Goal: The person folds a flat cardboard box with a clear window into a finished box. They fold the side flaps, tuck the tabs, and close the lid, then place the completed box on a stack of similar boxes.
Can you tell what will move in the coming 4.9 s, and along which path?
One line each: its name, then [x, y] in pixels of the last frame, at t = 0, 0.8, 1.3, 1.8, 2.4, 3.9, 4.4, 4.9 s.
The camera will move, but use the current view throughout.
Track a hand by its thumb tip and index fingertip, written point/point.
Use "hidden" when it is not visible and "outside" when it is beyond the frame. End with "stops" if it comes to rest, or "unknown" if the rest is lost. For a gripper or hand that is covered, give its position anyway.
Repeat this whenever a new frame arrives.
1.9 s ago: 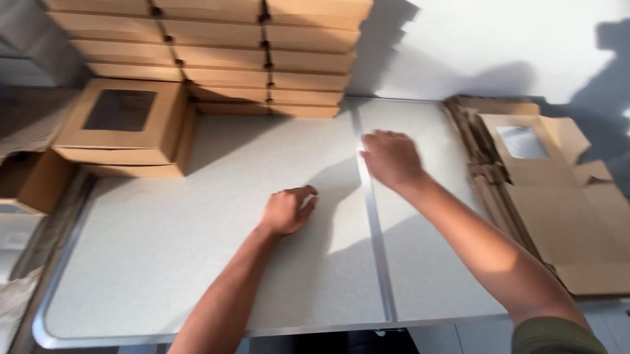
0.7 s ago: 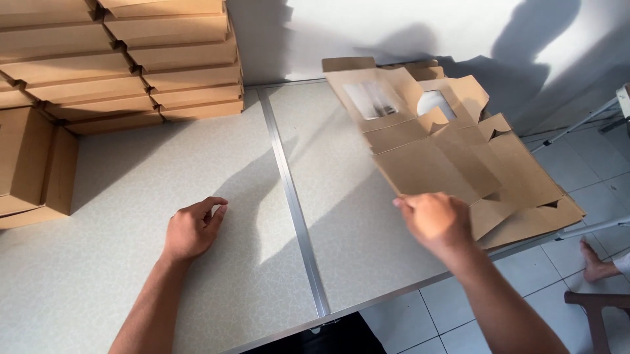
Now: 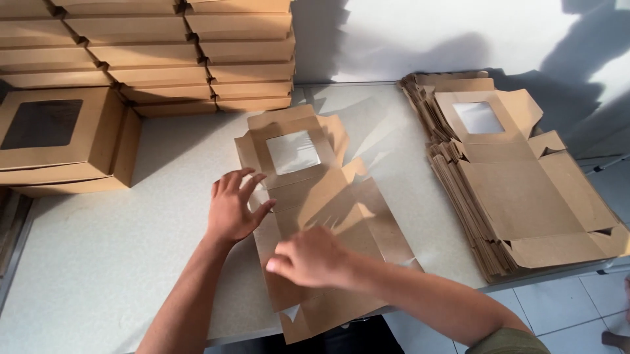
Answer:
flat brown cardboard box with clear window: [317, 211] [314, 222] [309, 224] [309, 223] [311, 222] stops
left hand: [272, 200]/[263, 177] [271, 212]/[266, 189] [281, 186]/[273, 172] [279, 150]/[266, 136] [280, 148]/[266, 132] unknown
right hand: [269, 264]/[290, 258] [311, 145]/[314, 143] [307, 146]/[311, 145] [310, 147]/[307, 129] [304, 137]/[302, 115] stops

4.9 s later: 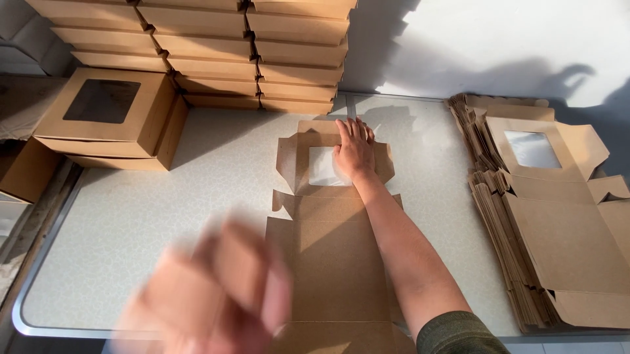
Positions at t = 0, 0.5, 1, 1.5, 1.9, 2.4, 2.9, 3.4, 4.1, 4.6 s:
right hand: [341, 146]/[338, 121] [336, 137]/[338, 134] [332, 135]/[333, 137] [314, 134]/[313, 136] [344, 135]/[344, 137] [368, 139]/[365, 140] [378, 148]/[371, 149] [367, 163]/[364, 167] [375, 189]/[367, 192] [371, 158]/[367, 161]

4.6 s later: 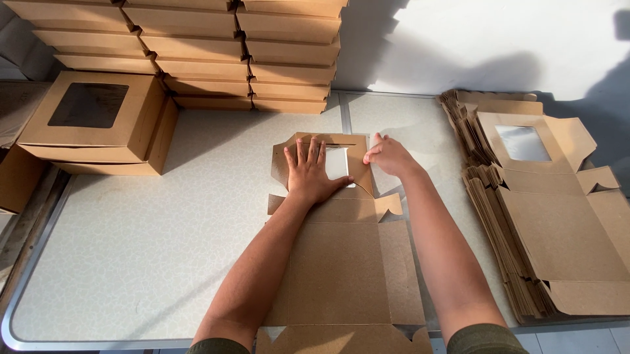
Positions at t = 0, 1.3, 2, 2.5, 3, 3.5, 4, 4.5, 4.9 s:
flat brown cardboard box with clear window: [333, 232] [328, 223] [334, 219] stops
left hand: [355, 178]/[323, 145] [349, 169]/[317, 138] [356, 165]/[324, 133] [362, 169]/[348, 133] [365, 204]/[363, 168] stops
right hand: [368, 159]/[363, 161] [371, 169]/[363, 171] [386, 175]/[383, 179] [369, 194]/[371, 198] [370, 205]/[374, 209] [368, 202]/[370, 207] [371, 189]/[370, 194] [371, 204]/[370, 210] [372, 191]/[374, 193]

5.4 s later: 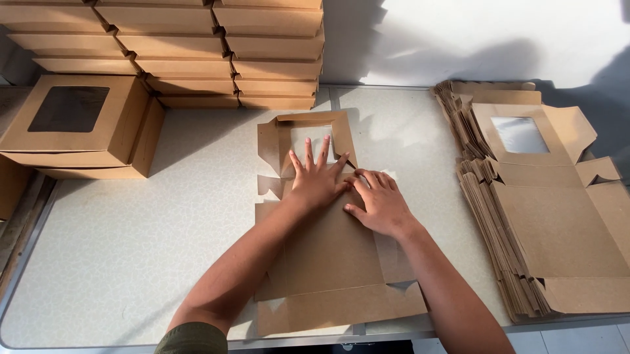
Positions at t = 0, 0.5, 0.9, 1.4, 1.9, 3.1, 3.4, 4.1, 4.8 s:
left hand: [354, 185]/[347, 157] [352, 198]/[347, 170] [362, 198]/[347, 171] [352, 211]/[347, 169] [349, 211]/[347, 169] [349, 212]/[347, 170] [346, 213]/[348, 170] [365, 311]/[373, 256] [365, 307]/[370, 246]
right hand: [347, 208]/[349, 184] [375, 179]/[387, 177] [384, 183]/[380, 186] [363, 205]/[364, 210] [369, 209]/[371, 217] [369, 278]/[374, 285] [377, 298]/[376, 304] [375, 293]/[380, 301] [383, 290]/[388, 302]

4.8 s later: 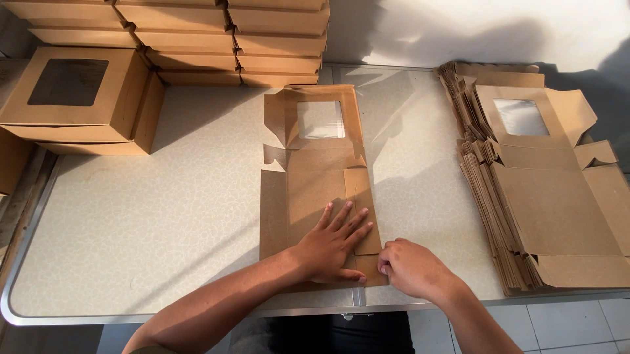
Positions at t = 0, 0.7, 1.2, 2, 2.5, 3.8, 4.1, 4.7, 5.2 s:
left hand: [366, 280]/[372, 223] [374, 282]/[375, 222] [367, 262]/[359, 228] [293, 129]/[298, 123] [300, 142]/[301, 134] [294, 99]/[273, 94] [294, 96]/[274, 95] [298, 127]/[273, 107] [271, 155]/[275, 152]
right hand: [383, 265]/[388, 276] [367, 127]/[362, 126] [355, 126]/[349, 124] [343, 129]/[340, 125] [313, 139]/[315, 128] stops

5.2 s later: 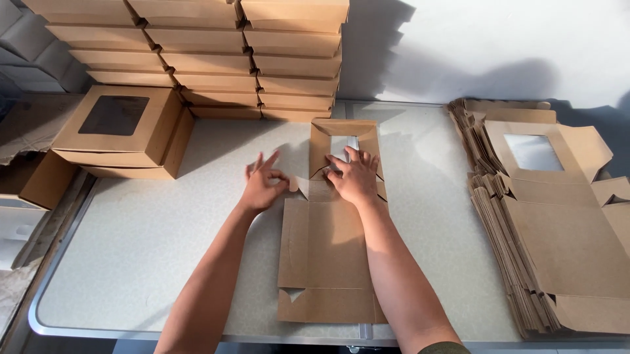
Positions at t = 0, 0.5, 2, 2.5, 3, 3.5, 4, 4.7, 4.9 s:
flat brown cardboard box with clear window: [339, 214] [341, 214] [346, 215] stops
left hand: [284, 183]/[288, 180] [308, 192]/[313, 192] [318, 205]/[317, 210] [324, 205]/[318, 207] [316, 198]/[314, 200] [315, 206]/[314, 215] [315, 239]/[312, 248] [307, 282]/[303, 291] [283, 274]/[282, 287]
right hand: [326, 171]/[328, 159] [321, 177]/[329, 159] [325, 183]/[328, 160] [332, 196]/[334, 167] [331, 214]/[329, 181] [328, 216]/[331, 195] [325, 215]/[326, 191] stops

